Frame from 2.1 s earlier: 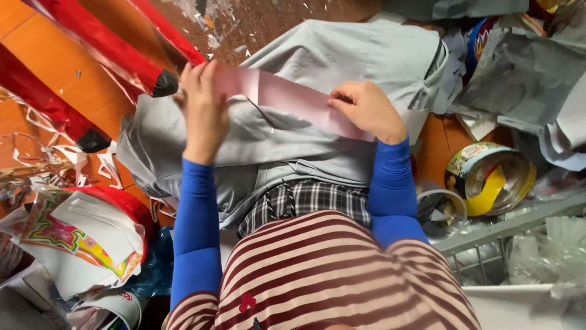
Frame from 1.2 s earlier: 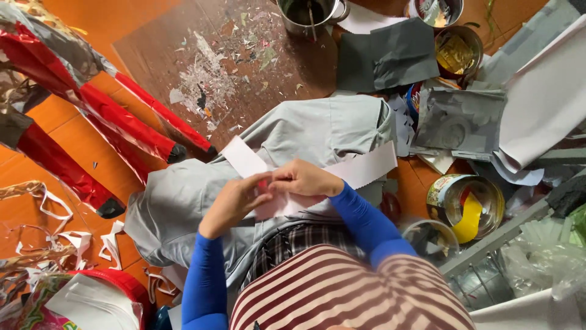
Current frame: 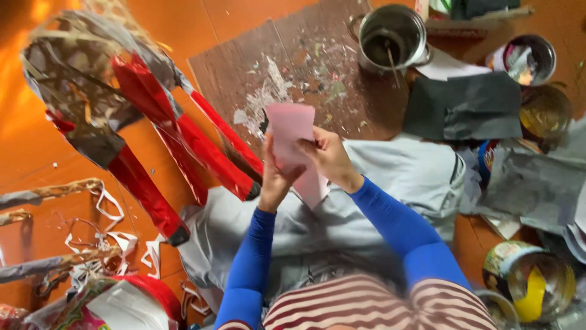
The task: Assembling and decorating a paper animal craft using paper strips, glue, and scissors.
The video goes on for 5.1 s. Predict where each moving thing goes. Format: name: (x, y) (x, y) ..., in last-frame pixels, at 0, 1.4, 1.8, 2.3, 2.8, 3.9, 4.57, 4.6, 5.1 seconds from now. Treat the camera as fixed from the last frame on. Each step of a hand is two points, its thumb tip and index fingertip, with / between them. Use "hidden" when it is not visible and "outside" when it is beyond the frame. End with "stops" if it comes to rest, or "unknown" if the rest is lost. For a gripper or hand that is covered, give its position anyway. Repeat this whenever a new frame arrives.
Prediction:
red and white paper strip: (291, 138) (282, 115) (281, 119) (272, 127) (272, 134) (275, 156) stops
red and white paper strip: (313, 191) (304, 161) (299, 158) hidden hidden (249, 112) stops
wooden glue brush: (392, 62) (385, 75) (369, 95) (245, 106) (264, 176) (249, 132) (258, 123) (262, 119) (378, 76)
left hand: (306, 167)/(279, 138) (291, 158)/(278, 146) (287, 158)/(278, 146) (283, 170)/(272, 159) (280, 169)/(283, 170) (285, 198)/(289, 194) (287, 198)/(294, 192) (287, 198)/(295, 193) (293, 194)/(296, 191)
right hand: (298, 142)/(292, 133) (388, 101)/(387, 92) (380, 106)/(375, 97) (279, 119)/(272, 110) (308, 196)/(298, 184) (282, 147)/(274, 138) (295, 139)/(282, 126) (297, 135)/(288, 124) (411, 73)/(391, 80)

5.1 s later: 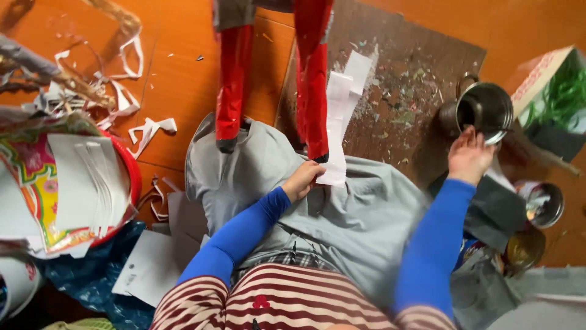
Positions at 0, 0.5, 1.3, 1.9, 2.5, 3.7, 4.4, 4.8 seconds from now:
red and white paper strip: (336, 128) (326, 119) (270, 10) outside (281, 1) outside outside outside
wooden glue brush: (469, 124) (453, 123) stops
red paper animal with bamboo frame: (273, 37) (273, 37) (273, 37) (273, 37) outside outside outside outside
left hand: (325, 167)/(328, 167) (312, 140)/(326, 141) (174, 28)/(180, 25) outside outside outside outside outside
right hand: (492, 140)/(474, 134) (324, 165)/(327, 161) outside outside outside (239, 4)/outside outside outside

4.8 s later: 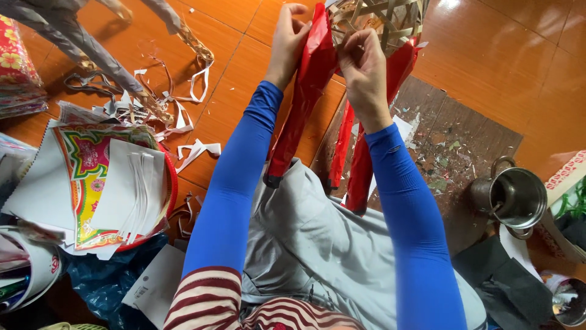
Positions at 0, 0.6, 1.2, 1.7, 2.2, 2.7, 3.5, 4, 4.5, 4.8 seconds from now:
red and white paper strip: (320, 48) (322, 55) (314, 70) (324, 89) hidden hidden hidden hidden hidden hidden
red and white paper strip: (401, 130) (401, 130) (401, 130) (401, 130) (401, 130) (425, 184) (423, 188) (413, 184) (398, 181) (390, 183)
wooden glue brush: (495, 209) (495, 209) (495, 209) (495, 209) (495, 209) (564, 237) (532, 240) (472, 246) (419, 165) (391, 218)
red paper animal with bamboo frame: (357, 41) (359, 46) (349, 70) (351, 77) (339, 73) stops
left hand: (308, 21)/(305, 13) (307, 32)/(325, 8) (301, 138)/(285, 99) (289, 156)/(277, 124) (341, 241)/(347, 239) (367, 221)/(361, 202) (362, 210)/(366, 205) (363, 216)/(368, 206) (356, 222)/(358, 214) (354, 221)/(359, 217)
right hand: (338, 49)/(347, 48) (340, 52)/(351, 47) (324, 56)/(346, 49) (341, 93)/(358, 83) (379, 224)/(385, 220) (522, 236)/(531, 236) (521, 256)/(519, 247) (458, 242)/(453, 236) (408, 197)/(409, 182) (383, 257)/(384, 240)

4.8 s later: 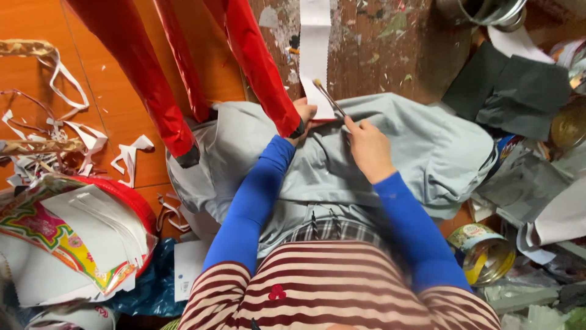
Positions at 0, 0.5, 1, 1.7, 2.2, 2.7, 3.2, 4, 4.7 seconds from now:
red and white paper strip: (315, 50) (330, 74) (329, 64) (327, 37) (336, 43) (333, 50) (358, 121) (260, 66) outside
wooden glue brush: (331, 99) (341, 129) (366, 114) outside outside (473, 4) stops
red paper animal with bamboo frame: (174, 32) (174, 32) (174, 32) (174, 32) (174, 32) (174, 32) (135, 61) (69, 14) outside
left hand: (317, 106)/(321, 97) (310, 84)/(316, 82) (310, 90)/(318, 85) (310, 92)/(319, 87) (313, 91)/(321, 86) (316, 81)/(326, 79) (247, 87)/(272, 72) (223, 118)/(238, 93) outside
right hand: (353, 134)/(346, 116) (362, 166)/(358, 151) (379, 149)/(376, 133) (346, 40)/(342, 16) outside (424, 60)/(391, 76) (386, 111)/(387, 96) (296, 42)/(284, 28) outside

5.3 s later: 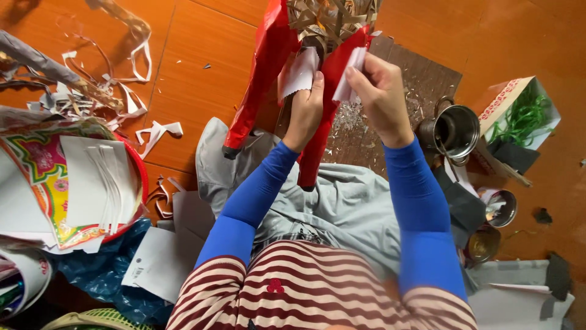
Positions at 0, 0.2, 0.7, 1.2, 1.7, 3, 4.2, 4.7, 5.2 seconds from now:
red and white paper strip: (320, 75) (323, 69) (313, 70) (310, 78) (315, 77) (354, 65) (357, 72) hidden hidden
red paper animal with bamboo frame: (316, 41) (316, 41) (323, 43) (327, 44) (322, 51) (328, 49) (331, 54) (339, 54) (314, 63)
left hand: (319, 74)/(325, 69) (320, 83)/(331, 97) (302, 77)/(311, 63) (299, 79)/(316, 70) (326, 82)/(323, 66) (356, 109)/(365, 51) (355, 140)/(334, 95) (306, 134)/(293, 101) (269, 143)/(263, 121)
right hand: (351, 67)/(345, 74) (338, 56)/(336, 65) (333, 97)/(321, 75) (323, 98)/(337, 80) (383, 78)/(372, 70) (358, 51)/(359, 53) (353, 48)/(381, 22) (370, 81)/(417, 52) (317, 173)/(343, 125)

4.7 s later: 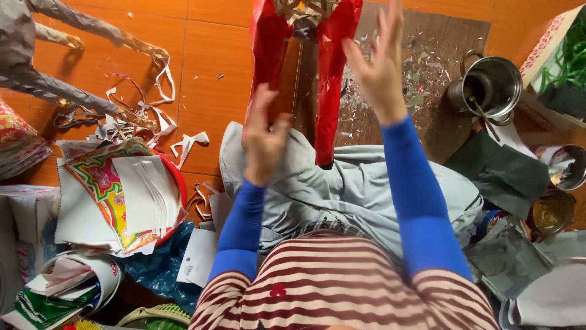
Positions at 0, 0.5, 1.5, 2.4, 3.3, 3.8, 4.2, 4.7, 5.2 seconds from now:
red paper animal with bamboo frame: (302, 32) (287, 48) (298, 15) stops
dark gray paper sheet: (499, 172) (499, 172) (499, 172) (504, 162) (515, 231) (519, 238) stops
short red and white paper strip: hidden hidden hidden (526, 133) (526, 133) (496, 140) (481, 164) (387, 161) (386, 148)
left hand: (290, 117)/(267, 88) (260, 134)/(254, 115) (317, 221)/(317, 219) (353, 162)/(344, 164) (349, 161)/(340, 163) (349, 162)/(341, 165) (379, 165)/(386, 145) (370, 150)/(375, 146) (364, 146)/(367, 140)
right hand: (340, 50)/(380, 8) (309, 153)/(329, 101) (354, 167)/(352, 169) (437, 173)/(464, 167) (457, 225)/(475, 219) (489, 166)/(491, 168) (414, 178)/(423, 170) (426, 234)/(423, 236) (373, 261)/(378, 257)

